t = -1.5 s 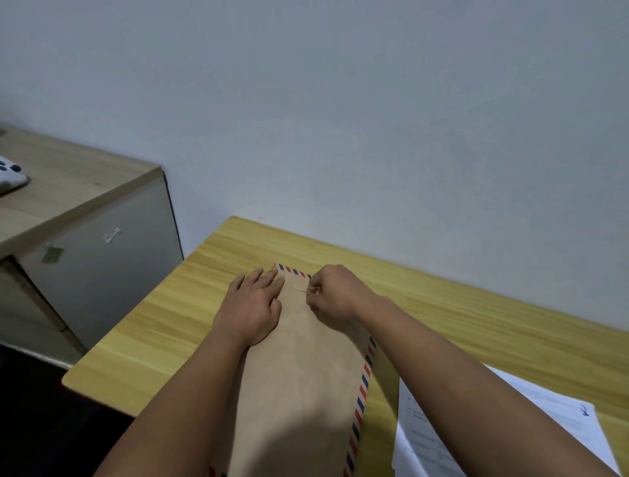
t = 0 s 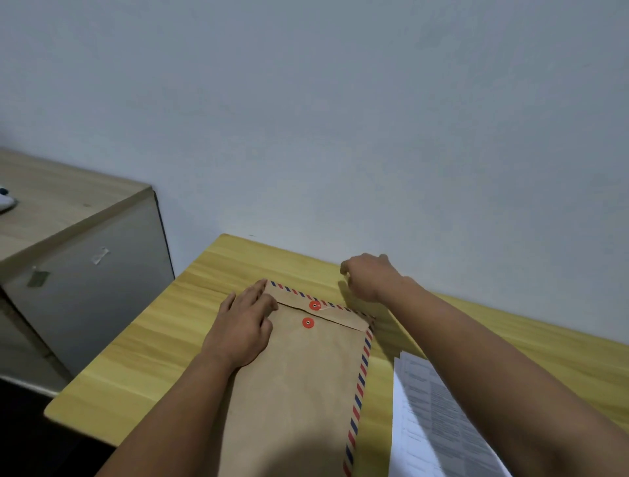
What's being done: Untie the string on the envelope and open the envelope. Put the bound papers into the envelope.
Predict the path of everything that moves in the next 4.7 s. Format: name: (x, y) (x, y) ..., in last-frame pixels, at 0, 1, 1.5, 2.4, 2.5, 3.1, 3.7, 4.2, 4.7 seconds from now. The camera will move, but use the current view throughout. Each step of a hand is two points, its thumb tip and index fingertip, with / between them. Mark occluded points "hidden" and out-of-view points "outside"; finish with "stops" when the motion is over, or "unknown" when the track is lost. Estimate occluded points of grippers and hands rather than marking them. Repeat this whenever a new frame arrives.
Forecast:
brown airmail envelope with string closure: (293, 379) (295, 322) (291, 351) (281, 350) (276, 348) (273, 344) (275, 342) (273, 350) (314, 340)
stapled stack of printed papers: (447, 433) (447, 433) (447, 433) (451, 428) (448, 426) (467, 411) (440, 362) (425, 351) (399, 345)
left hand: (263, 320)/(277, 307) (393, 350)/(355, 309) (394, 372)/(380, 327) (370, 349)/(366, 329) (365, 347)/(359, 328) (360, 348)/(358, 327) (361, 352)/(362, 342) (371, 354)/(362, 341) (393, 370)/(392, 359)
right hand: (352, 278)/(346, 273) (407, 346)/(399, 325) (412, 364)/(407, 337) (544, 445)/(602, 434) (542, 455)/(600, 442) outside/(600, 398) (592, 396)/(570, 353) (557, 366)/(536, 327) (520, 355)/(507, 318)

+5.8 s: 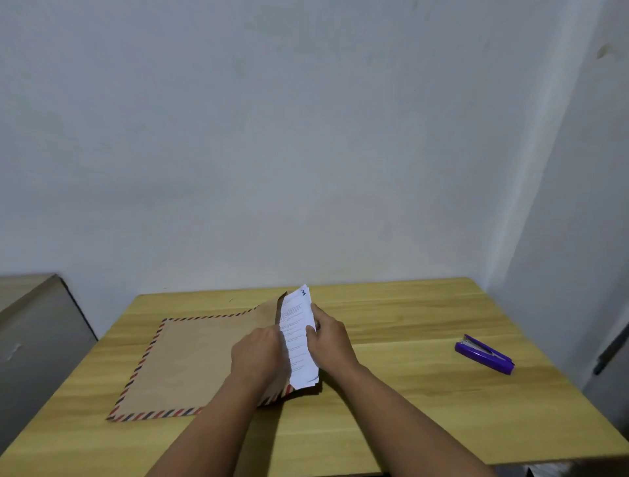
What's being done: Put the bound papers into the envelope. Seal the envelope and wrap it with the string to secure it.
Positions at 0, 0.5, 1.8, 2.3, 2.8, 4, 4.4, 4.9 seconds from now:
brown airmail envelope with string closure: (212, 360) (223, 358) (292, 381) (302, 389) (303, 391) stops
left hand: (280, 357)/(281, 347) (287, 343)/(288, 341) (286, 327)/(286, 315) (294, 338)/(292, 317) (292, 341)/(285, 320) (291, 340)/(281, 320) stops
right hand: (312, 328)/(302, 311) (306, 347)/(291, 336) (304, 318)/(298, 305) (319, 323)/(313, 315) (313, 317)/(319, 319) (313, 323)/(314, 322) (314, 314)/(317, 315) (342, 281)/(346, 283)

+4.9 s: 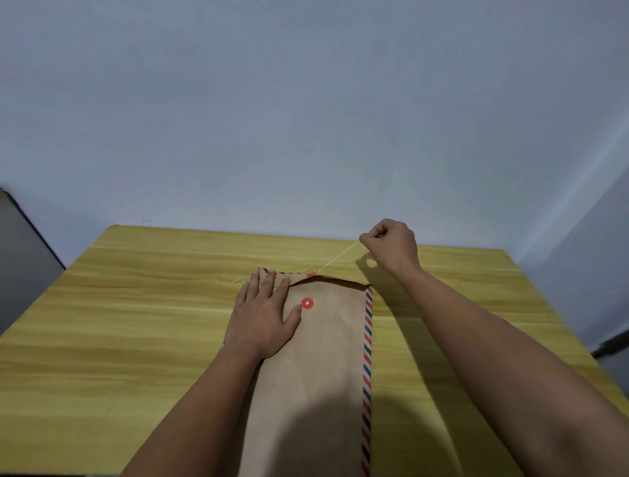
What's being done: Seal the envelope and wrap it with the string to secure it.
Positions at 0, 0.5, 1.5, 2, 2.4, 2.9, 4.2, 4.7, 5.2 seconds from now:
left hand: (298, 304)/(285, 275) (298, 304)/(285, 275) (298, 305)/(282, 277) (295, 300)/(274, 276) (289, 298)/(275, 287) (289, 300)/(299, 271) (284, 302)/(285, 282) (278, 305)/(274, 287) (275, 307)/(272, 281)
right hand: (367, 240)/(370, 243) (357, 231)/(357, 231) (382, 216)/(382, 211) (382, 283)/(367, 282) (363, 347)/(366, 338) (318, 279)/(322, 280) (331, 308)/(335, 310) (323, 304)/(320, 306) (296, 297)/(301, 301)

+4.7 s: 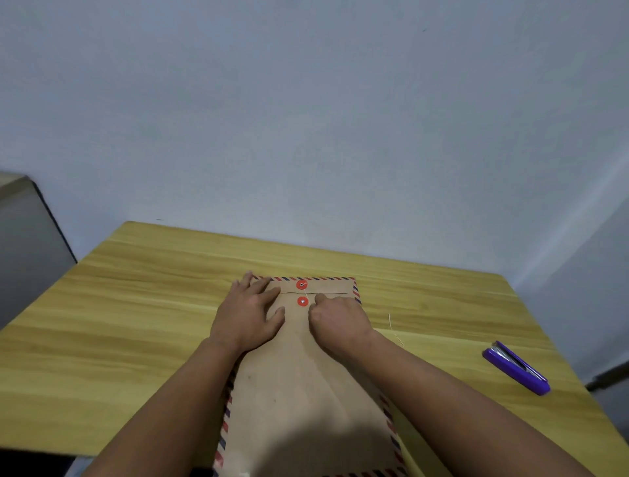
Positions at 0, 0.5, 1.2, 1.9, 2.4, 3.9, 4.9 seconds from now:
right hand: (325, 312)/(322, 314) (300, 303)/(305, 307) (320, 277)/(316, 286) (302, 312)/(303, 318) (305, 277)/(303, 283) (299, 281)/(301, 286) (306, 293)/(309, 305)

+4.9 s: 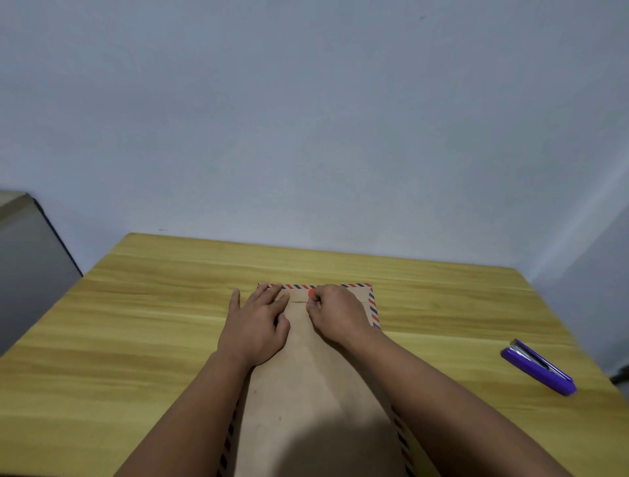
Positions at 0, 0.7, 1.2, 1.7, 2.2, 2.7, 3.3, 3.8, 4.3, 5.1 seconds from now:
brown airmail envelope with string closure: (313, 374) (315, 374) (314, 375) (314, 371) (314, 370) (316, 371) (324, 368) (338, 307) (368, 201) (339, 350)
left hand: (281, 316)/(287, 294) (281, 315)/(287, 292) (282, 315)/(287, 292) (282, 316)/(288, 293) (283, 316)/(288, 293) (282, 315)/(289, 294) (295, 314)/(298, 295) (376, 245)/(385, 200) (313, 131)/(340, 86) (319, 309)/(308, 295)
right hand: (313, 298)/(316, 310) (332, 308)/(331, 315) (320, 296)/(324, 302) (324, 285)/(324, 291) (320, 285)/(322, 293) (323, 286)/(336, 286) (386, 300)/(395, 301) (392, 175)/(390, 181) (433, 171)/(465, 178) (372, 325)/(385, 317)

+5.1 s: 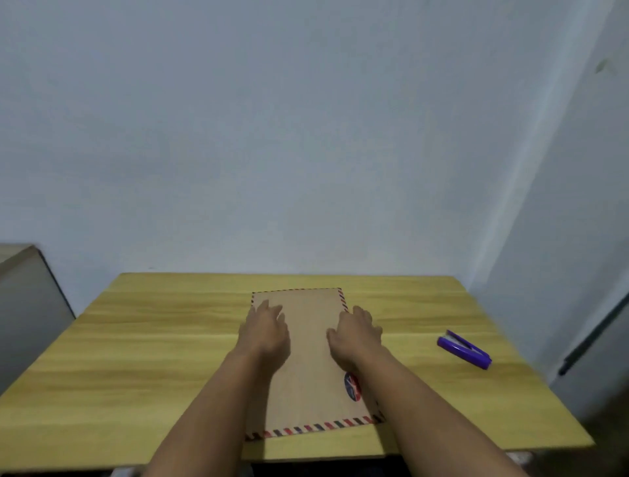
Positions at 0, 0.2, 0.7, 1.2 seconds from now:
left hand: (286, 318)/(278, 310) (294, 337)/(285, 316) (296, 331)/(289, 308) (296, 331)/(289, 308)
right hand: (330, 328)/(343, 322) (315, 334)/(331, 314) (312, 326)/(328, 306) (312, 325)/(328, 305)

